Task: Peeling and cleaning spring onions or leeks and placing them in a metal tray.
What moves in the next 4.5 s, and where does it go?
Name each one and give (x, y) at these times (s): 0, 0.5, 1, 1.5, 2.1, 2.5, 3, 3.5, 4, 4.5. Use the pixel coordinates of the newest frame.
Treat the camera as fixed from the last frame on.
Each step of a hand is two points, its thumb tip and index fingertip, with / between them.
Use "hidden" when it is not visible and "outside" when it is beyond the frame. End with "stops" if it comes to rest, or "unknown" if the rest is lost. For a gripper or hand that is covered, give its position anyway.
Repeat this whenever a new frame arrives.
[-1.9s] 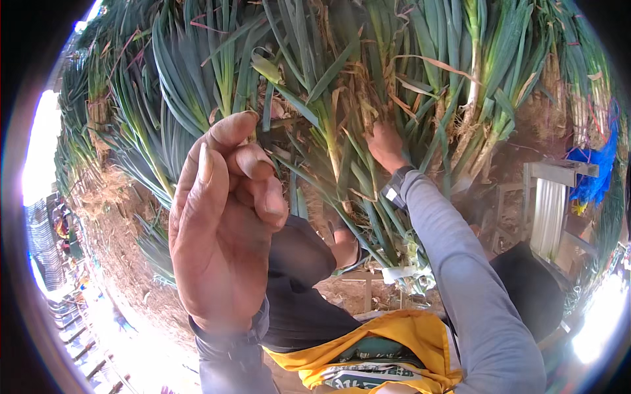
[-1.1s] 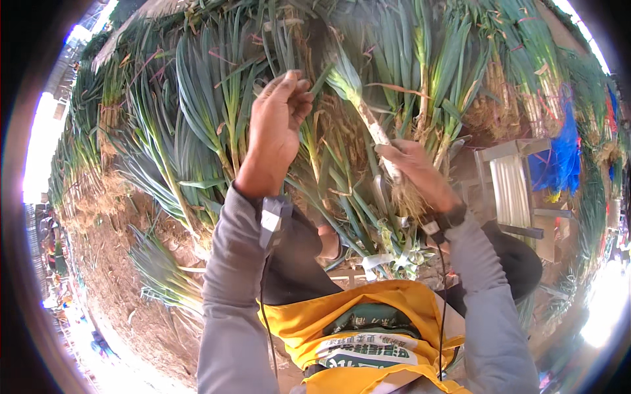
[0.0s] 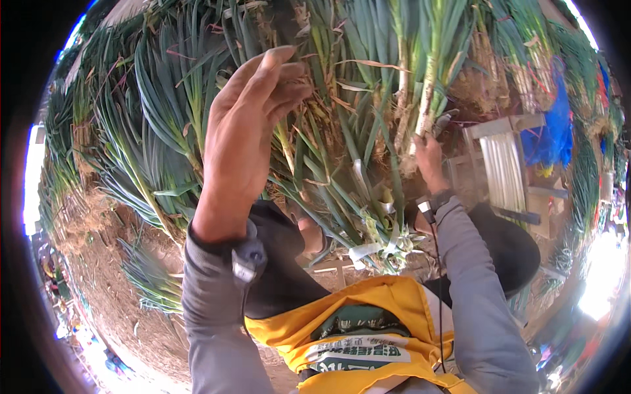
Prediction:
leek with dirty white stalk: (431, 71) (429, 94) stops
large leek with long white stalk: hidden (340, 69) (333, 76) (345, 89) (303, 106) (291, 121) (248, 86) (233, 95) (237, 91) (226, 97)
left hand: (271, 58)/(293, 49) (210, 91)/(241, 82) (206, 93)/(242, 86) (255, 66)/(270, 61) (268, 45)/(284, 37) (233, 32)/(256, 20) (182, 39)/(206, 25) (159, 53)/(167, 46) (162, 49)/(168, 44) (135, 63)/(162, 37)
right hand: (418, 135)/(422, 134) (342, 96)/(345, 91) (323, 104)/(326, 111) (344, 123)/(344, 123) (313, 105)/(313, 85) (277, 123)/(287, 96) (377, 214)/(380, 198) (334, 193)/(340, 174) (385, 225)/(379, 217) (341, 215)/(341, 198)

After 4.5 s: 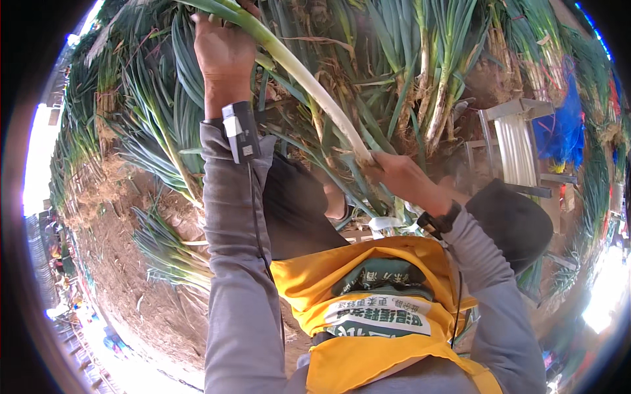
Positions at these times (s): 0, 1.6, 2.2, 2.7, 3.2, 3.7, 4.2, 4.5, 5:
large leek with long white stalk: (276, 49) (303, 49) (313, 55) (332, 64) (331, 70) (299, 51) (325, 46) (330, 52) (336, 56)
left hand: (193, 14)/outside (301, 26)/(291, 0) (282, 0)/outside (307, 3)/outside (304, 1)/outside outside outside outside outside
right hand: (366, 170)/(367, 155) (335, 87)/(339, 80) (397, 191)/(400, 189) (333, 43)/(334, 27) (333, 42)/(337, 35) (404, 183)/(406, 173) (349, 88)/(358, 78) (351, 93)/(356, 87) (361, 92)/(364, 85)

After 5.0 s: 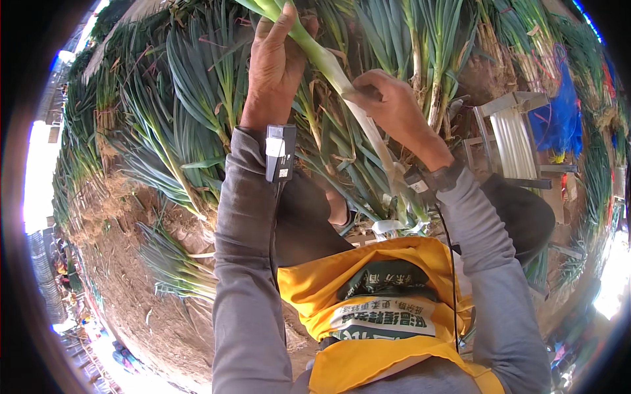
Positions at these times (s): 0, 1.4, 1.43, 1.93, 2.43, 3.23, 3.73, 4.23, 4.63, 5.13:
large leek with long white stalk: (327, 65) (269, 71) (277, 67) (267, 87) (262, 71) (260, 79) (251, 70) (256, 68) (343, 36) (505, 55)
white strip of leek skin: hidden (365, 154) (378, 161) (383, 187) (387, 181) (392, 183) stops
left hand: (286, 9)/(287, 2) (195, 45)/(197, 42) (198, 42)/(204, 39) (211, 48)/(226, 44) (188, 51)/(203, 47) (193, 62)/(212, 56) (182, 55)/(197, 47) (190, 52)/(204, 47) (289, 12)/(302, 13) (366, 27)/(382, 39)
right hand: (354, 98)/(357, 91) (367, 157)/(373, 133) (373, 155)/(378, 132) (377, 193)/(385, 183) (399, 187)/(398, 172) (423, 188)/(411, 185) (397, 136)/(400, 112) (422, 210)/(412, 193) (413, 73)/(400, 65) (506, 53)/(505, 43)

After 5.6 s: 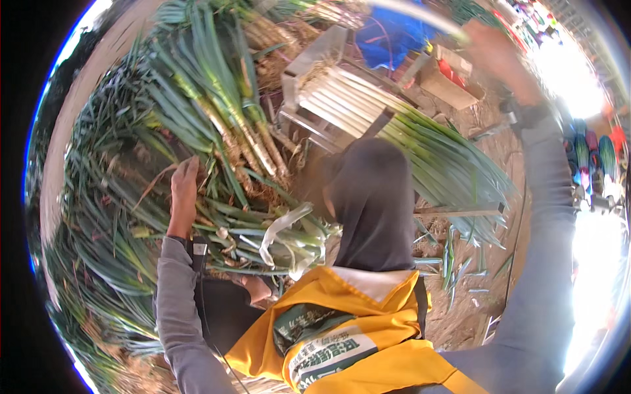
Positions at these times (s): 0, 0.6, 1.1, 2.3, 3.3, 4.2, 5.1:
large leek with long white stalk: (414, 12) (403, 95) (400, 109) hidden hidden hidden hidden
leek with brown-stained stalk: hidden hidden hidden hidden (126, 227) (126, 217) (110, 303)
left hand: (197, 156)/(202, 157) (366, 94)/(364, 81) (365, 92)/(363, 83) (118, 211)/(128, 200) (105, 265)/(115, 248) (107, 258)/(116, 241) (114, 222)/(119, 216)
right hand: (465, 40)/(469, 33) (421, 111)/(421, 105) (415, 114)/(413, 114) (217, 155)/(218, 148) (225, 208)/(223, 202) (213, 214)/(219, 217) (237, 283)/(218, 265)

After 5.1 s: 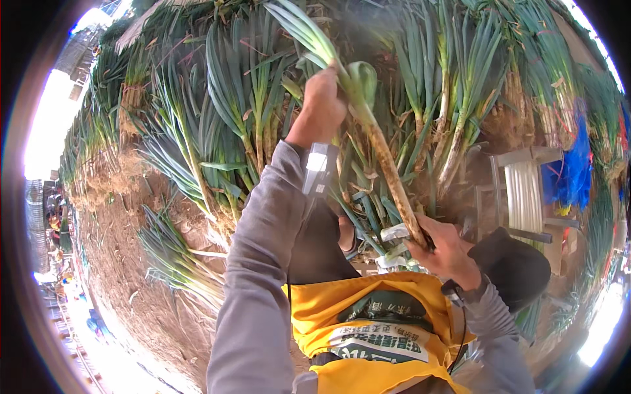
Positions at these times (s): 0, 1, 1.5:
leek with brown-stained stalk: (367, 120) (379, 136) (374, 117)
left hand: (333, 59)/(343, 62) (365, 44)/(374, 43) (349, 43)/(351, 35)
right hand: (409, 238)/(412, 210) (373, 117)/(383, 109) (406, 194)/(409, 185)

